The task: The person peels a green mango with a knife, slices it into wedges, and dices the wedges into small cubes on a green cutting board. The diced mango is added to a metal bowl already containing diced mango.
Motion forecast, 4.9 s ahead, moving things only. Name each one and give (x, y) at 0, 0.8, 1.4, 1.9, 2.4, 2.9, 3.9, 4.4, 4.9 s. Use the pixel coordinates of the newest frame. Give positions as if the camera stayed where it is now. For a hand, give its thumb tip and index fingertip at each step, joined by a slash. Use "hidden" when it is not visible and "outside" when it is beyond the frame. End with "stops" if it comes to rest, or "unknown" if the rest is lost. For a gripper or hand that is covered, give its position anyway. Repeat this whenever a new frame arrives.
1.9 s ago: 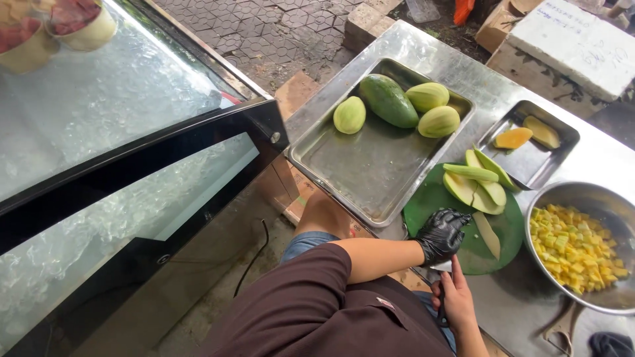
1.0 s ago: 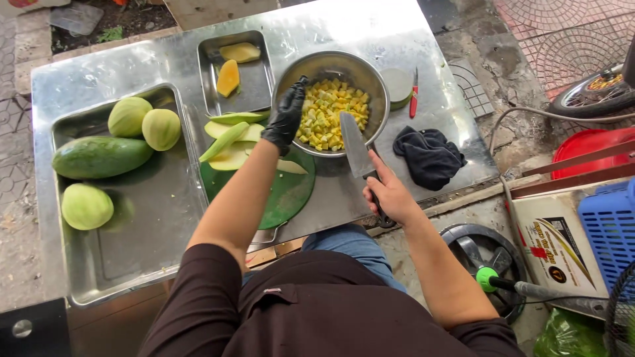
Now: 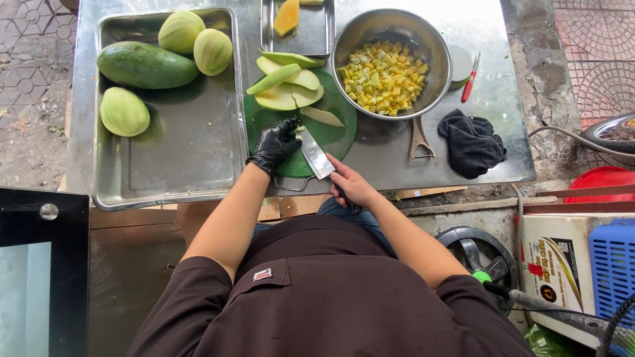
large kitchen knife with black handle: (320, 165) (407, 103) (383, 139) (335, 155) (389, 142) (338, 157) (315, 136) (333, 154) (337, 162)
thin pale mango slice: (322, 117) (336, 118) (312, 147) (316, 147) (316, 148) (316, 141) (313, 144) (310, 136) (310, 139)
left hand: (299, 141)/(296, 119) (317, 125)/(327, 109) (312, 140)/(302, 144) (313, 145)/(309, 157) (313, 144)/(311, 154) (315, 140)/(312, 152) (310, 145)/(307, 153) (308, 137)/(302, 151) (306, 142)/(294, 142)
right hand: (332, 175)/(327, 154) (412, 143)/(411, 114) (390, 177)/(391, 153) (348, 178)/(344, 148) (390, 179)/(385, 150) (353, 175)/(344, 148) (329, 164)/(325, 134) (354, 185)/(346, 156) (352, 181)/(343, 153)

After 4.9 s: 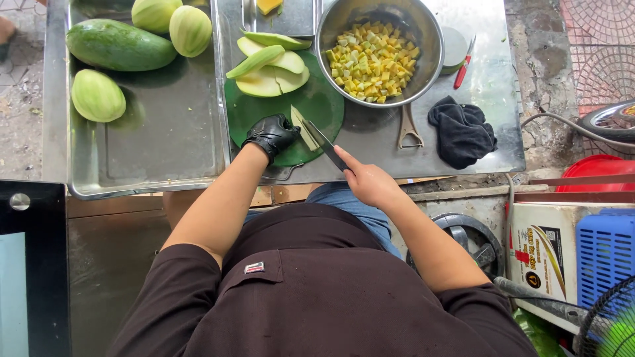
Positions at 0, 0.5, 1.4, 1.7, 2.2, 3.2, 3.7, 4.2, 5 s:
large kitchen knife with black handle: (331, 153) (313, 137) (347, 148) (349, 149) (353, 150) (317, 166) (345, 148) (341, 158) (335, 154)
thin pale mango slice: (304, 129) (303, 133) (314, 138) (316, 131) (318, 121) (288, 134) (288, 140) (292, 132) (279, 138)
left hand: (299, 131)/(286, 131) (298, 132)/(288, 128) (305, 135)/(316, 129) (309, 132)/(312, 125) (309, 124)/(305, 118) (277, 136)/(285, 126) (279, 148)/(285, 137) (281, 142)/(280, 134) (253, 143)/(251, 143)
right hand: (346, 173)/(337, 143) (335, 166)/(324, 136) (357, 176)/(357, 143) (358, 176)/(359, 144) (362, 176)/(360, 145) (331, 174)/(322, 151) (356, 170)/(350, 139) (350, 177)/(344, 145) (348, 179)/(344, 146)

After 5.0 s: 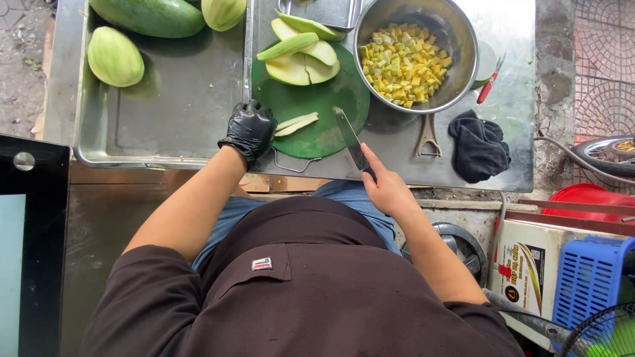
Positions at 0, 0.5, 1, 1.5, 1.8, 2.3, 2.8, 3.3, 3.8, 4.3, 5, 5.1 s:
large kitchen knife with black handle: (355, 149) (357, 149) (355, 150) (346, 142) (340, 137) (337, 136) (331, 136) (328, 132) (325, 133) (316, 140) (313, 138) (318, 132)
thin pale mango slice: (296, 124) (298, 122) (308, 121) (314, 123) (315, 121) (317, 119) (315, 118) (313, 114) (310, 114) (310, 113) (314, 110) (315, 110)
left hand: (269, 125)/(266, 125) (276, 134)/(270, 123) (299, 132)/(299, 112) (311, 133)/(308, 121) (310, 133)/(308, 123) (309, 133)/(306, 122) (303, 133)/(302, 124) (297, 130)/(298, 123) (291, 129)/(288, 126) (286, 128)/(282, 125) (281, 126)/(287, 123) (282, 127)/(289, 122)
right hand: (364, 176)/(365, 142) (366, 177)/(367, 143) (364, 177)/(365, 142) (358, 179)/(354, 146) (358, 170)/(352, 137) (354, 170)/(347, 137) (350, 167)/(341, 134) (348, 167)/(338, 134) (345, 167)/(334, 133) (339, 170)/(327, 138) (332, 165)/(321, 132) (337, 162)/(326, 129)

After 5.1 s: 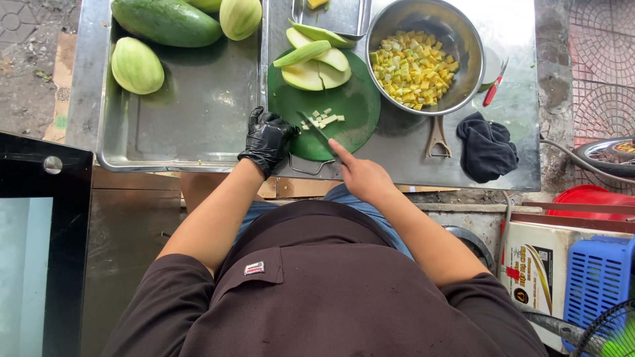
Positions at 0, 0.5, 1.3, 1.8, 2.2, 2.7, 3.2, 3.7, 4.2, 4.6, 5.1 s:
large kitchen knife with black handle: (324, 141) (353, 152) (329, 154) (399, 119) (405, 135) (317, 148) (332, 132) (413, 104) (407, 137) (364, 143) (344, 137)
thin pale mango slice: (320, 120) (324, 118) (310, 114) (386, 80) hidden hidden hidden hidden hidden hidden hidden
long green mango wedge: (302, 54) (302, 54) (302, 54) (302, 54) (302, 54) (302, 54) (302, 54) (305, 48) (332, 81) (324, 116) (322, 118)
left hand: (289, 136)/(295, 132) (320, 152)/(313, 120) (314, 115)/(311, 99) (386, 71)/(394, 55) (346, 77)/(350, 67) (293, 129)/(292, 110) (289, 101)/(281, 84) (299, 64)/(300, 35) (319, 95)/(321, 70) (320, 137)/(311, 107) (309, 134)/(304, 122)
right hand: (344, 170)/(332, 138) (370, 183)/(352, 163) (330, 163)/(328, 140) (401, 144)/(409, 117) (412, 160)/(414, 137) (329, 164)/(326, 144) (353, 152)/(346, 131) (413, 142)/(412, 118) (402, 157)/(411, 133) (372, 170)/(372, 137) (357, 167)/(349, 135)

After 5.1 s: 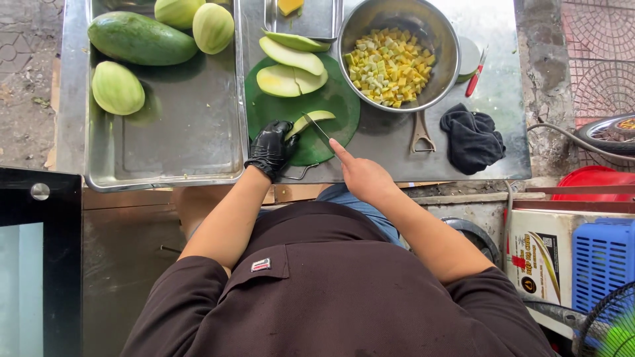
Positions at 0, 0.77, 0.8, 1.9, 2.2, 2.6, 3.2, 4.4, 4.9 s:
large kitchen knife with black handle: (328, 139) (341, 130) (341, 130) (320, 135) (312, 141) (308, 135) (303, 131) (283, 108) (297, 113)
long green mango wedge: (307, 121) (286, 113) (288, 112) (275, 95) (289, 104) (286, 110) (291, 115) (297, 126) (299, 115)
left hand: (295, 138)/(290, 126) (293, 100)/(295, 96) (291, 99)/(295, 95) (258, 69)/(269, 50) (278, 80)/(279, 65) (271, 78)/(279, 83) (278, 81)/(283, 85) (291, 100)/(305, 94) (270, 101)/(296, 101)
right hand: (344, 168)/(333, 137) (351, 148)/(344, 134) (352, 148)/(343, 135) (338, 153)/(324, 127) (327, 163)/(319, 133) (323, 161)/(316, 130) (314, 160)/(311, 126) (304, 142)/(302, 113) (308, 128)/(303, 111)

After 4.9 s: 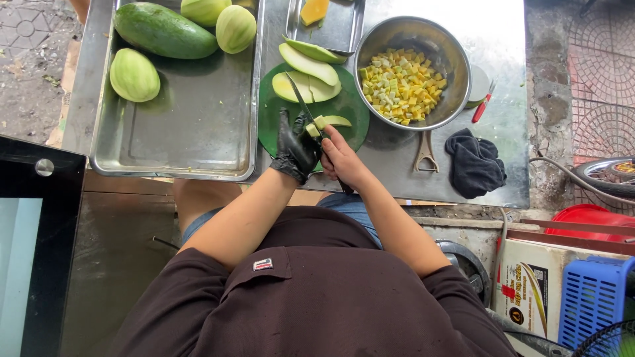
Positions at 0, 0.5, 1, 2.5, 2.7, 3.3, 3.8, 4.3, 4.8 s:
large kitchen knife with black handle: (314, 125) (312, 158) (312, 153) (341, 154) (342, 154) (346, 157) (346, 159) (350, 166) (351, 163)
long green mango wedge: (316, 127) (303, 134) (302, 134) (299, 130) (298, 129) (305, 129) (307, 135) (312, 148) (301, 133)
left hand: (287, 110)/(313, 113) (311, 142)/(306, 120) (309, 140)/(306, 130) (295, 139)/(293, 122) (299, 143)/(295, 116) (309, 135)/(306, 117) (312, 144)/(309, 121) (313, 156)/(319, 146) (310, 151)/(307, 145)
right hand: (323, 141)/(319, 123) (315, 151)/(306, 141) (313, 154)/(309, 144) (350, 169)/(350, 165) (350, 169)/(350, 165) (352, 172)/(351, 169) (354, 175)/(353, 173) (356, 180)/(354, 175) (356, 180)/(355, 173)

